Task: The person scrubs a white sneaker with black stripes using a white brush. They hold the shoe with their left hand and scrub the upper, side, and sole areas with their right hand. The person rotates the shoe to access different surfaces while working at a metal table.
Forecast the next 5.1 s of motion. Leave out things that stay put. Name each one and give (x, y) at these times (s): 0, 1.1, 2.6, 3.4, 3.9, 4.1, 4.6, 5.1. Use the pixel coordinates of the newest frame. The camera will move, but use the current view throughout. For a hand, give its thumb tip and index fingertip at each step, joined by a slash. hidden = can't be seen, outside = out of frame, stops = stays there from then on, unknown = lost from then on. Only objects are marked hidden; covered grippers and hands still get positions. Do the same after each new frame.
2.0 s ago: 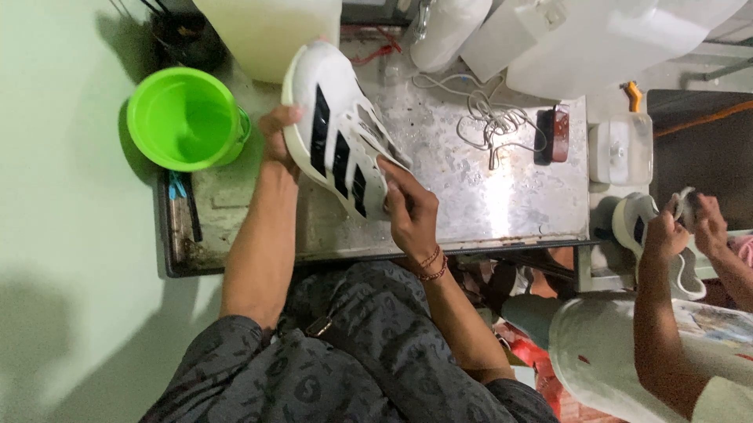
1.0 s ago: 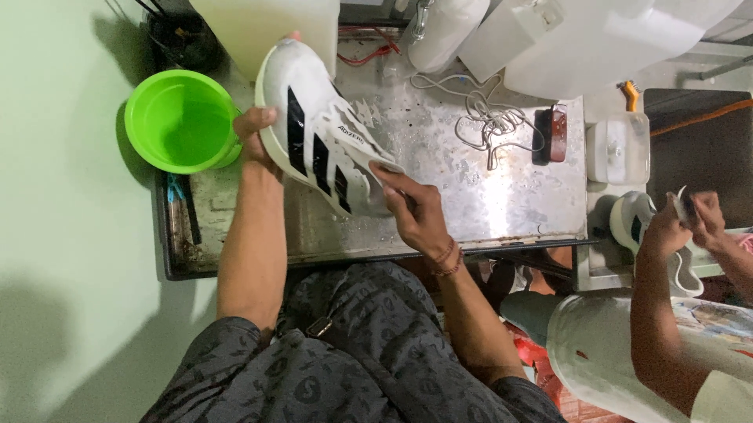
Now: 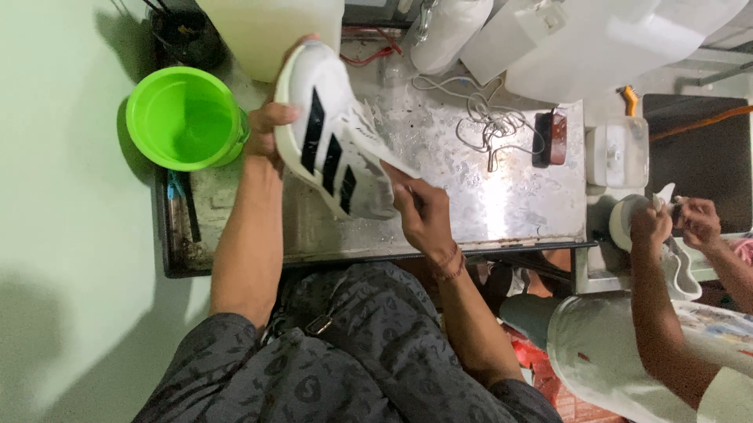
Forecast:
white sneaker with black stripes: (332, 134) (336, 121) (366, 140) (364, 155) (363, 148) stops
white brush: (400, 177) (390, 182) (399, 181) (397, 220) (380, 188) (378, 196) (376, 198) (376, 171)
left hand: (300, 108)/(311, 33) (298, 100)/(310, 20) (345, 96)/(362, 77) (338, 98)/(343, 99) (358, 113)/(364, 91) (361, 107)/(375, 90) (360, 86)/(373, 84) (359, 89)/(374, 89)
right hand: (400, 185)/(389, 190) (394, 178)/(381, 150) (405, 201)/(397, 185) (407, 237)/(396, 213) (391, 213)/(380, 189) (389, 227)/(381, 207) (394, 229)/(384, 209) (389, 200)/(377, 176)

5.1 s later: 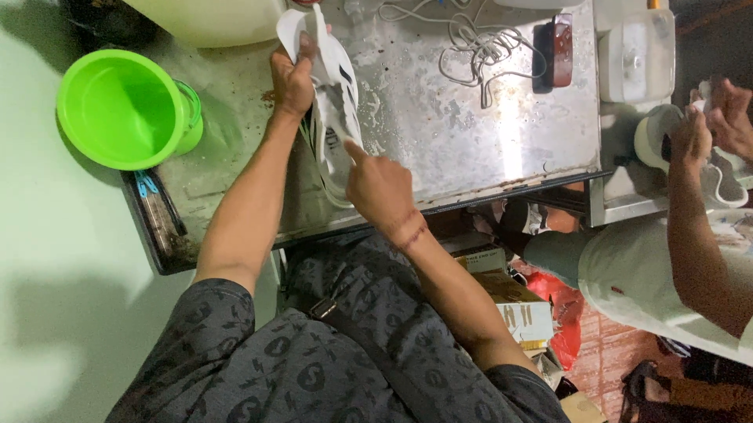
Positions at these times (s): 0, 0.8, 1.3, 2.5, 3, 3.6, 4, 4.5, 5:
white brush: (342, 136) (338, 131) (363, 169) (367, 174) (337, 130) (341, 144) (344, 119) (340, 126) (355, 144)
left hand: (306, 41)/(328, 36) (302, 30)/(323, 37) (296, 30)/(310, 60) (296, 44)/(315, 66) (280, 53)/(305, 72) (279, 61)/(288, 53) (288, 56)/(305, 56) (289, 50)/(306, 52) (290, 50)/(304, 44)
right hand: (362, 167)/(346, 142) (356, 166)/(343, 141) (382, 202)/(368, 176) (379, 207)/(374, 183) (347, 158)/(341, 135) (359, 173)/(352, 149) (359, 150)/(355, 123) (350, 148)/(348, 139) (360, 159)/(356, 147)

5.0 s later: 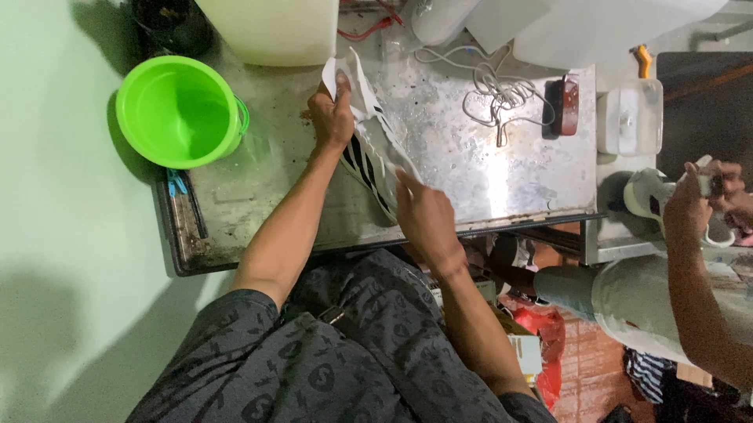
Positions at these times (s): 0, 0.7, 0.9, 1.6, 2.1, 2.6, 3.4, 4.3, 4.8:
white brush: (393, 167) (401, 194) (387, 162) (370, 147) (385, 172) (370, 147) (368, 161) (392, 180) (395, 191)
left hand: (342, 78)/(351, 74) (348, 72)/(355, 99) (339, 63)/(350, 90) (324, 64)/(339, 95) (322, 66)/(340, 91) (323, 73)/(338, 88) (311, 81)/(326, 105) (325, 69)/(340, 90) (318, 68)/(332, 98)
right hand: (398, 181)/(392, 170) (412, 211)/(405, 201) (395, 178)/(386, 169) (377, 168)/(373, 156) (395, 196)/(390, 180) (380, 161)/(374, 149) (373, 172)/(370, 158) (399, 192)/(391, 182) (406, 199)/(397, 192)

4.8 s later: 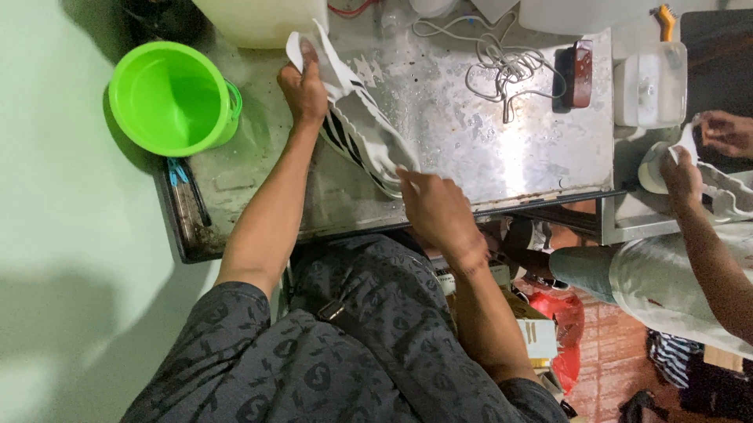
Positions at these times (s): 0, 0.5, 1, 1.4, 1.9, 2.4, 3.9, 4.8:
white sneaker with black stripes: (359, 121) (360, 121) (354, 123) (362, 127) (362, 116) (360, 116) (360, 102) (359, 101)
white brush: (392, 172) (350, 135) (373, 154) (392, 164) (390, 131) (371, 168) (366, 150) (370, 168)
left hand: (308, 46)/(326, 78) (294, 63)/(314, 90) (296, 66)/(313, 85) (330, 44)/(342, 67) (342, 129)/(332, 115) (333, 122)/(340, 142) (339, 106)/(352, 99) (336, 102)/(343, 93)
right hand: (403, 180)/(394, 173) (360, 156)/(356, 140) (385, 172)/(380, 163) (398, 178)/(392, 164) (389, 143)/(381, 126) (379, 203)/(375, 200) (368, 178)/(359, 153) (378, 182)/(377, 157)

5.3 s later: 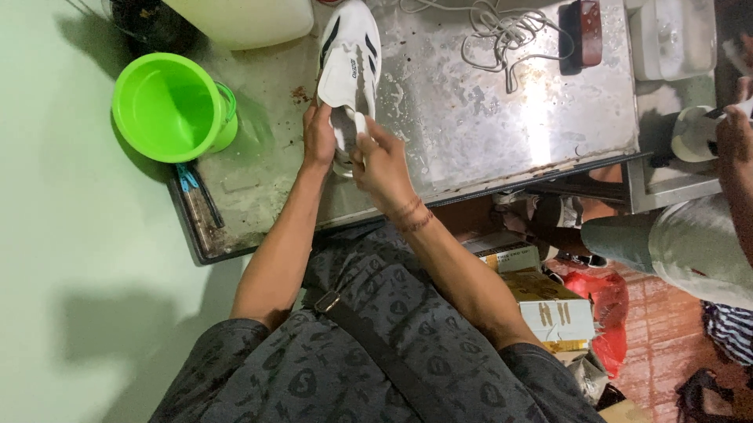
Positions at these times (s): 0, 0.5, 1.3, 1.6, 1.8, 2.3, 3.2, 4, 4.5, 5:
white sneaker with black stripes: (349, 82) (353, 88) (346, 71) (355, 87) (357, 96) (358, 112) (335, 110) (326, 107) stops
white brush: (360, 125) (362, 127) (350, 128) (373, 124) (385, 128) (409, 153) (388, 158) (391, 174) (382, 173) (375, 182)
left hand: (329, 96)/(331, 85) (330, 60)/(343, 66) (318, 68)/(338, 73) (336, 83)/(344, 87) (315, 48)/(316, 44) (332, 68)/(349, 68) (304, 80)/(298, 23) (285, 85)/(278, 22) (277, 83)/(274, 25) (280, 80)/(286, 27)
right hand: (363, 136)/(360, 120) (361, 140)/(343, 131) (349, 148)/(351, 131) (365, 128)/(371, 113) (387, 134)/(387, 127) (412, 153)/(404, 142) (393, 154)/(384, 157) (400, 171)/(384, 162) (388, 171)/(371, 163) (372, 168)/(361, 166)

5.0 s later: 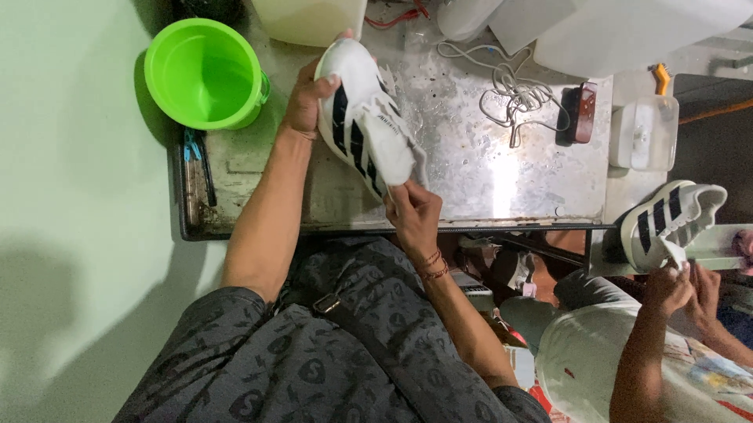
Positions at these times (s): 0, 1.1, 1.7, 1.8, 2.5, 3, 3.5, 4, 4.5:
white sneaker with black stripes: (367, 121) (356, 112) (352, 116) (361, 123) (360, 112) stops
white brush: (392, 196) (392, 190) (397, 181) (402, 180) (406, 192) (398, 189) stops
left hand: (337, 82)/(351, 37) (321, 83)/(331, 26) (317, 77)/(331, 31) (333, 84)/(351, 41) (326, 81)/(348, 30) (353, 67)/(361, 45) (351, 66)/(365, 47) (339, 64)/(353, 39) (348, 71)/(362, 44)
right hand: (393, 183)/(382, 179) (399, 181)/(384, 166) (393, 184)/(389, 175) (392, 174)/(393, 191) (395, 190)/(387, 172) (393, 187)/(380, 184) (402, 191)/(388, 187) (398, 188)/(384, 191) (394, 186)/(385, 202)

